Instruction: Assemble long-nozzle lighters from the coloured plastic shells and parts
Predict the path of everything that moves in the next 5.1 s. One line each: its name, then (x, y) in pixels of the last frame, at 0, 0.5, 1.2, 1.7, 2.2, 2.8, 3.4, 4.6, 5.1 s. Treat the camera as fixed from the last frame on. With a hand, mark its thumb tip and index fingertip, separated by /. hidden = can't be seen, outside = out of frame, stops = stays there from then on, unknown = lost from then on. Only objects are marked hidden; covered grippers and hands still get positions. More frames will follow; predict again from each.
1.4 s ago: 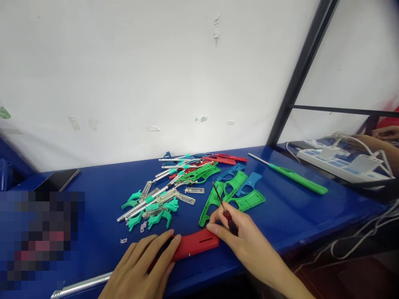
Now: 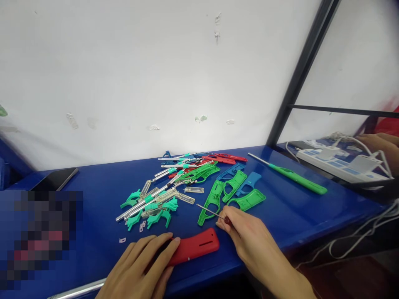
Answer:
red long-nozzle lighter: (173, 253) (173, 254) (176, 251) (176, 251) (176, 251) (178, 251) (179, 252) (182, 250) (183, 251)
small screwdriver with purple and red handle: (223, 218) (237, 210) (229, 196) (232, 198) (237, 205) (237, 206) (239, 204) (237, 203) (241, 202)
tiny screw: hidden hidden (207, 208) (212, 218) hidden hidden hidden hidden hidden
left hand: (169, 274)/(179, 242) (168, 271)/(179, 240) (204, 237)/(206, 227) (199, 229)/(212, 221) (192, 242)/(209, 243) (194, 239)/(208, 239) (183, 242)/(209, 237) (210, 232)/(213, 245) (213, 234)/(217, 239)
right hand: (223, 219)/(229, 232) (222, 213)/(240, 225) (207, 208)/(227, 214) (213, 209)/(231, 216) (220, 208)/(239, 221) (223, 208)/(236, 222) (225, 209)/(239, 222) (223, 209)/(238, 221) (239, 204)/(241, 211)

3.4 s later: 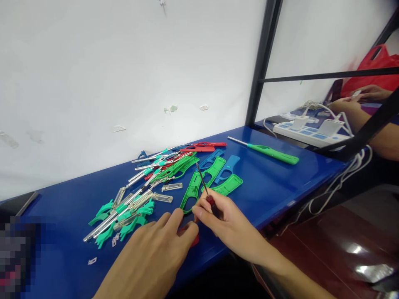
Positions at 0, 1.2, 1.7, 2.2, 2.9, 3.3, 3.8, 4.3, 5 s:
red long-nozzle lighter: (156, 258) (157, 257) (155, 259) (150, 266) stops
small screwdriver with purple and red handle: (208, 197) (208, 196) (208, 195) (207, 215) (203, 212) (189, 214) (175, 221) (165, 226) (168, 225)
left hand: (159, 248)/(188, 234) (186, 230)/(193, 241) (187, 232)/(195, 234) (188, 243)/(194, 231) (190, 245)/(198, 235) (190, 245)/(198, 234) (190, 245)/(198, 241) (190, 245)/(198, 240) (190, 245)/(198, 236)
right hand: (192, 206)/(210, 215) (194, 205)/(210, 214) (204, 198)/(210, 204) (203, 206)/(201, 220) (200, 208)/(196, 222) (179, 217)/(178, 228) (172, 226)/(158, 226) (172, 219)/(139, 228) (167, 232)/(147, 227)

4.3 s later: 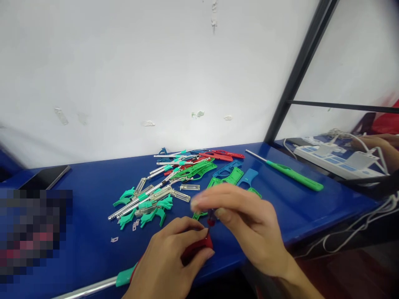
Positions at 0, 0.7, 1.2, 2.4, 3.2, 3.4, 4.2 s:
right hand: (213, 212)/(193, 212) (205, 223)/(202, 213) (217, 212)/(196, 204) (206, 226)/(213, 218) (220, 210)/(204, 208) (210, 225)/(209, 211) (218, 212)/(204, 211)

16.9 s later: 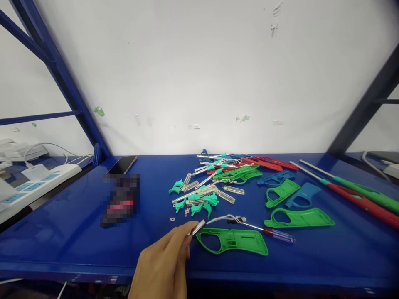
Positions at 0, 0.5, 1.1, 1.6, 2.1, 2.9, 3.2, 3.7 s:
metal nozzle tube with teal collar and wires: (195, 230) (191, 233) (186, 231) stops
left hand: (185, 241)/(199, 225) (187, 238)/(195, 228) (187, 234)/(193, 225) (186, 231)/(195, 226) (182, 228)/(193, 233) (180, 233)/(196, 232) (174, 236)/(202, 228) (174, 237)/(202, 230)

